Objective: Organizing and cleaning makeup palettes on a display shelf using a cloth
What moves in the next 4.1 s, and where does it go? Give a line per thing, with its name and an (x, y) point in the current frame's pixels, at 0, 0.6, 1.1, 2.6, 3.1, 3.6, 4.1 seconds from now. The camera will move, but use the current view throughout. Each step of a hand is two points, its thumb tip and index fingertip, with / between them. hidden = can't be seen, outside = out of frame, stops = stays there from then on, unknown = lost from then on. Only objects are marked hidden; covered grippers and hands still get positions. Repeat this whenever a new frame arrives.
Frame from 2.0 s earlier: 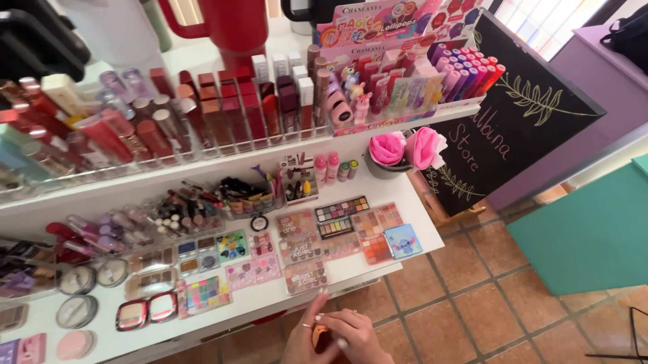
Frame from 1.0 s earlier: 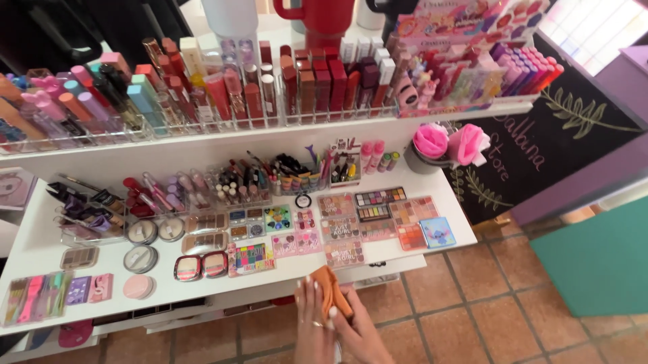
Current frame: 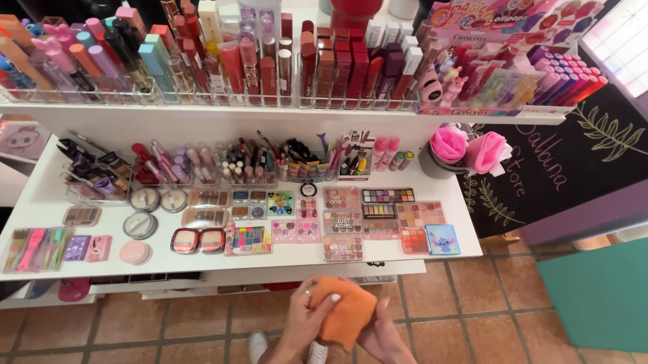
orange cleaning cloth: (342, 309) (355, 303) (371, 308) (374, 288) (390, 272) (398, 276) (374, 287)
small pink makeup palette: (309, 233) (309, 233) (308, 241) (359, 267) (362, 274) (375, 270) (350, 276)
left hand: (336, 295)/(337, 296) (311, 242)/(312, 224) (307, 258)/(307, 229) (361, 297)/(339, 233) (366, 295)/(346, 229) (370, 295)/(353, 240) (369, 295)/(358, 247)
right hand: (378, 295)/(343, 281) (365, 304)/(366, 295) (384, 307)/(381, 301) (370, 307)/(365, 284) (379, 290)/(379, 271) (395, 283)/(400, 262) (359, 309)/(368, 282)

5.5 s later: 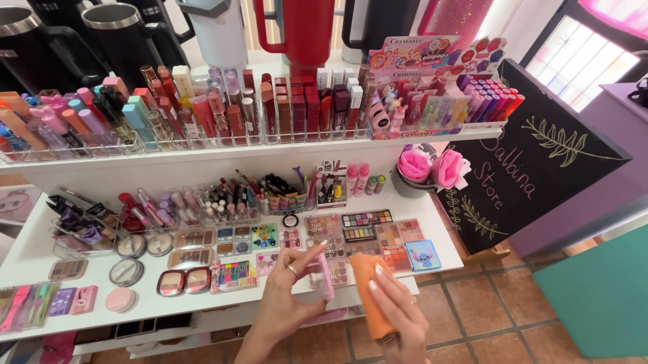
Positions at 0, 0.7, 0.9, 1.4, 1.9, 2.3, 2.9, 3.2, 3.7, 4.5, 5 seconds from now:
orange cleaning cloth: (374, 294) (353, 286) (355, 295) (352, 291) (356, 281) (351, 281) (352, 275) (355, 284) (362, 281) (352, 291) (355, 292)
left hand: (329, 299)/(325, 245) (338, 301)/(338, 255) (341, 293)/(329, 265) (328, 273)/(335, 278) (335, 278)/(342, 275) (325, 273)/(332, 268) (332, 275)/(330, 266) (332, 275)/(327, 265) (337, 277)/(334, 262) (329, 269)/(318, 248) (331, 268)/(320, 248)
right hand: (369, 309)/(368, 287) (355, 300)/(346, 277) (352, 308)/(347, 284) (358, 305)/(351, 279) (359, 295)/(353, 269) (359, 296)/(351, 271) (349, 294)/(350, 268) (353, 300)/(351, 274) (359, 297)/(357, 269) (353, 306)/(350, 282) (354, 308)/(353, 282)

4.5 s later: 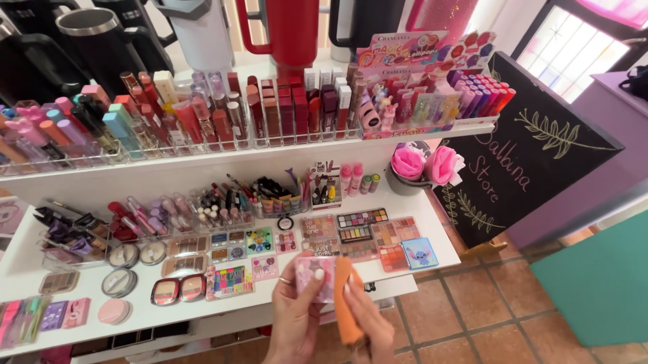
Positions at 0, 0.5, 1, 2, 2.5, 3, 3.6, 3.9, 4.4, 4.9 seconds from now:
orange cleaning cloth: (348, 300) (352, 302) (356, 300) (352, 297) (361, 284) (354, 281) (352, 278) (362, 276) (356, 278) (343, 291)
small pink makeup palette: (316, 279) (319, 280) (310, 273) (325, 269) (332, 280) (325, 280) (326, 287) (332, 288) (328, 284) (323, 281)
left hand: (325, 278)/(314, 256) (327, 277)/(316, 256) (308, 269)/(290, 261) (329, 268)/(323, 245) (334, 275)/(332, 255) (329, 277)/(320, 270) (320, 280)/(333, 264) (317, 275)/(334, 259) (323, 273)/(337, 263) (311, 270)/(325, 263)
right hand: (350, 316)/(346, 290) (351, 319)/(350, 291) (357, 311)/(363, 284) (364, 321)/(358, 287) (360, 306)/(364, 275) (360, 305)/(357, 273) (351, 304)/(337, 278) (359, 301)/(348, 279) (366, 304)/(342, 276) (354, 308)/(329, 290)

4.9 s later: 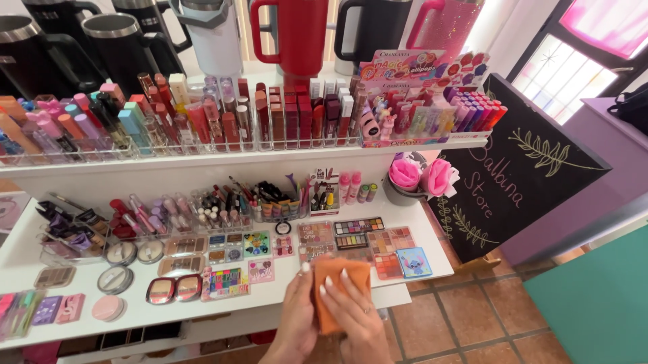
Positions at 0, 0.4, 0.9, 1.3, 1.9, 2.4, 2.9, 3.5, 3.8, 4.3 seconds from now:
orange cleaning cloth: (340, 292) (343, 309) (346, 302) (367, 281) (351, 291) (351, 294) (360, 287) (358, 277) (357, 284) (361, 276)
small pink makeup palette: (321, 282) (318, 280) (333, 270) (335, 290) (330, 280) (326, 273) (327, 281) (330, 284) (323, 280) (330, 284)
left hand: (309, 271)/(323, 265) (295, 264)/(305, 258) (316, 273)/(329, 270) (325, 278)/(336, 256) (321, 273)/(331, 271) (312, 263)/(327, 246) (315, 266)/(329, 250) (324, 272)/(334, 253) (309, 265)/(323, 250) (321, 269)/(331, 253)
right hand: (350, 309)/(327, 290) (342, 309)/(342, 282) (331, 323)/(328, 298) (359, 301)/(355, 278) (346, 312)/(338, 288) (349, 314)/(336, 290) (365, 310)/(345, 283) (367, 301)/(344, 270) (364, 306)/(340, 281) (365, 303)/(344, 274)

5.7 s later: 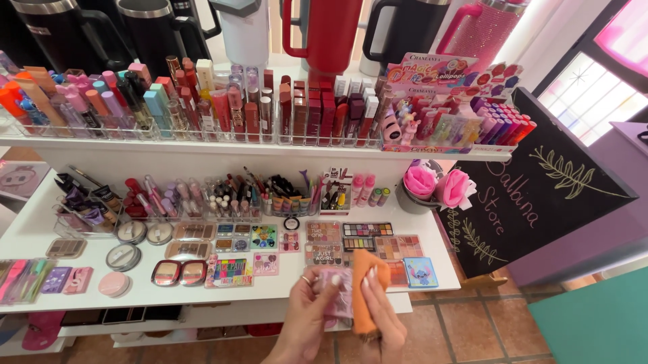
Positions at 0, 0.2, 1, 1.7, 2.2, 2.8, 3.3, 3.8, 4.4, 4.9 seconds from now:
orange cleaning cloth: (369, 292) (356, 311) (361, 292) (354, 298) (387, 290) (303, 264) (300, 282) (297, 319) (307, 347) (313, 342)
small pink makeup palette: (334, 292) (325, 284) (331, 278) (317, 262) (272, 268) (255, 281) (264, 278) (267, 276) (287, 271) (290, 267)
left hand: (337, 279)/(335, 273) (325, 273)/(321, 266) (331, 264)/(326, 261) (315, 253)/(311, 252) (266, 268)/(253, 263) (250, 282)/(245, 276) (258, 278)/(257, 273) (264, 272)/(260, 270) (284, 274)/(280, 258) (290, 269)/(286, 259)
right hand: (359, 315)/(365, 289) (347, 337)/(349, 303) (347, 314)/(358, 282) (352, 314)/(351, 287) (394, 300)/(386, 275) (304, 281)/(289, 261) (286, 291)/(282, 279) (286, 331)/(279, 317) (317, 351)/(302, 334) (327, 348)/(309, 331)

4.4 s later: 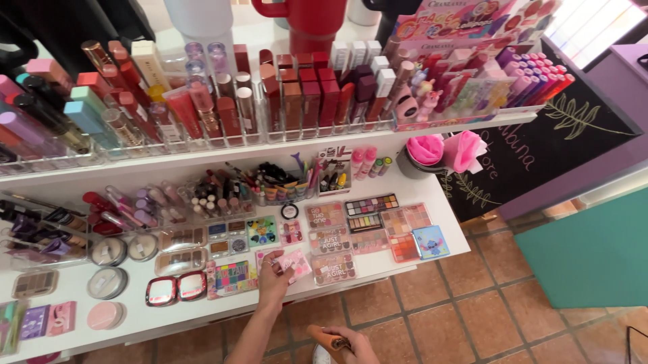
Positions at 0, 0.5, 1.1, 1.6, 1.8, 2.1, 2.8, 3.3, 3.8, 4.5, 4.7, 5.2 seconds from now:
left hand: (292, 270)/(284, 254) (299, 267)/(292, 256) (298, 269)/(297, 271) (301, 271)/(300, 272) (296, 271)/(296, 272) (296, 271)/(295, 273) (317, 296)/(305, 272) (318, 292)/(307, 268) (322, 287)/(306, 263) (318, 274)/(305, 250) (323, 290)/(308, 263) (323, 288)/(307, 261)
right hand: (340, 345)/(321, 330) (350, 342)/(329, 327) (350, 342)/(331, 330) stops

